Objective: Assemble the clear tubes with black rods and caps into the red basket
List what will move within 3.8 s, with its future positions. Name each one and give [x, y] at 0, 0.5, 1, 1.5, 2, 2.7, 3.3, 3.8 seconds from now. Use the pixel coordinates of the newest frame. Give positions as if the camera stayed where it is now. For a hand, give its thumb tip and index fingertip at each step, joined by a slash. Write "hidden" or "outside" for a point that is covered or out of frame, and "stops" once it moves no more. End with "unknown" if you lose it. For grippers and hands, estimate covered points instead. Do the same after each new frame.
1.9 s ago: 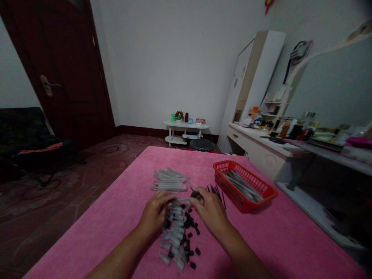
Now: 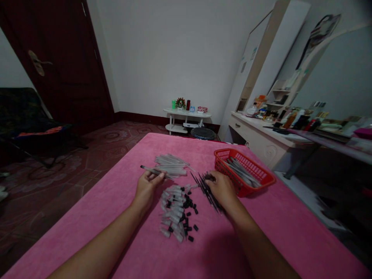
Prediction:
clear pen tube with black rod and end cap: [155, 172] [157, 174] [158, 174] [158, 174] [157, 172] [175, 184] [158, 173] [168, 179]
clear pen cap: hidden hidden hidden hidden [187, 192] [195, 182] [190, 182] [187, 185]
left hand: [165, 174]/[161, 172] [166, 175]/[163, 173] [166, 176]/[163, 173] [167, 176]/[163, 174] [165, 174]/[165, 173] [175, 185]/[180, 181] [164, 173]/[163, 172] [171, 176]/[168, 175]
right hand: [207, 180]/[206, 181] [198, 189]/[192, 182] [194, 206]/[194, 204] [195, 191]/[190, 185] [190, 196]/[188, 192] [196, 180]/[194, 177] [191, 182]/[191, 182] [185, 185]/[186, 186]

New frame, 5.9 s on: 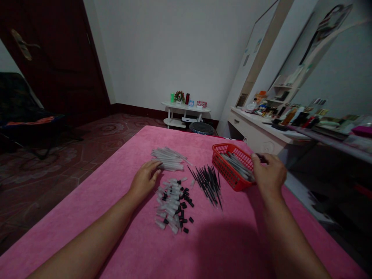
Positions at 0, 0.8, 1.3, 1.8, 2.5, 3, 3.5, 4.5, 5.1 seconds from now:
clear pen tube: hidden hidden [168, 173] [162, 169] [152, 163] [163, 164] [164, 165] [169, 176] [157, 168]
thin black rod: hidden hidden hidden [194, 171] [179, 175] [190, 163] [194, 171] [172, 179] hidden
left hand: [161, 171]/[164, 164] [164, 177]/[167, 176] [163, 180]/[167, 177] unknown
right hand: [254, 155]/[254, 156] [200, 180]/[197, 178] [199, 186]/[202, 185] [202, 181]/[202, 183] [192, 186]/[191, 188] [208, 171]/[205, 172] [208, 175]/[207, 175] [182, 191]/[180, 184] [190, 197]/[192, 195]

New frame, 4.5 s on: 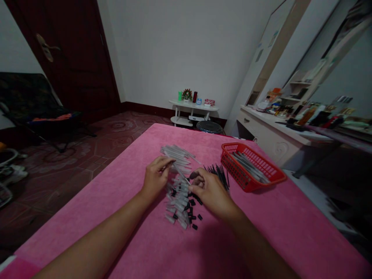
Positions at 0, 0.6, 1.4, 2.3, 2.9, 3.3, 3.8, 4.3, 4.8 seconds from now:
clear pen tube: [179, 173] [166, 164] [175, 172] [176, 172] [178, 171] stops
small black cap: hidden [199, 196] [196, 174] stops
left hand: [171, 165]/[177, 162] [165, 164]/[164, 161] [175, 166]/[173, 165] [177, 168]/[173, 166] stops
right hand: [191, 188]/[190, 181] [199, 195]/[201, 193] [199, 174]/[195, 170] [199, 176]/[196, 176] [199, 175]/[197, 175] [199, 174]/[198, 175] [198, 172]/[198, 184] stops

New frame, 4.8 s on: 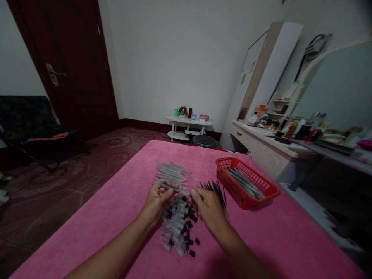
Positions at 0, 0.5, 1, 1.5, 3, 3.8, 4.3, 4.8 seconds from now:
clear pen tube: [174, 188] [174, 189] [174, 188] [173, 189] [166, 187] [175, 194] [180, 196] [184, 198]
left hand: [174, 190]/[167, 185] [173, 189]/[167, 185] [174, 189]/[168, 185] [174, 189]/[168, 185] [167, 184]/[168, 176] [177, 195]/[182, 189] [179, 200]/[184, 193] [181, 201]/[186, 198]

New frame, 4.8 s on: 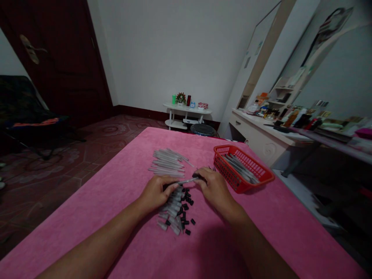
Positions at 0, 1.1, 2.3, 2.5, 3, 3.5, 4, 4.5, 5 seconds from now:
clear pen tube: [180, 183] [186, 177] hidden hidden hidden hidden hidden hidden hidden
clear pen tube: hidden hidden hidden hidden [169, 174] [153, 164] [158, 167] [158, 167] [166, 174]
thin black rod: hidden hidden hidden hidden [200, 176] [177, 177] [176, 182] [179, 178] [175, 180]
left hand: [178, 185]/[183, 182] [173, 179]/[178, 168] [165, 179]/[169, 178] [166, 179]/[168, 178] [162, 176]/[164, 175] [157, 164]/[156, 163] [158, 166]/[159, 164] [164, 167]/[164, 166] [172, 173]/[171, 171]
right hand: [197, 180]/[192, 179] [203, 178]/[201, 178] [199, 186]/[197, 183] [201, 187]/[204, 184] [203, 182]/[204, 186] [185, 192]/[181, 190] [184, 195]/[179, 193] [193, 185]/[187, 185] [187, 184]/[183, 184]

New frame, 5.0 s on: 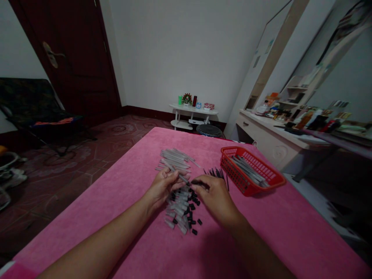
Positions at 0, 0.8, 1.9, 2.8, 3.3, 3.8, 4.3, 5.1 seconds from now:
clear pen tube: [174, 174] [165, 167] [169, 172] stops
small black cap: hidden [198, 202] [185, 176] stops
left hand: [180, 172]/[179, 171] [166, 167]/[166, 163] [173, 167]/[172, 168] [176, 170]/[175, 169] [178, 174]/[172, 173] [177, 172]/[175, 170] stops
right hand: [195, 185]/[190, 184] [206, 203]/[199, 201] [185, 177]/[186, 175] [188, 178]/[186, 177] [191, 175]/[189, 185] [190, 176]/[189, 181] stops

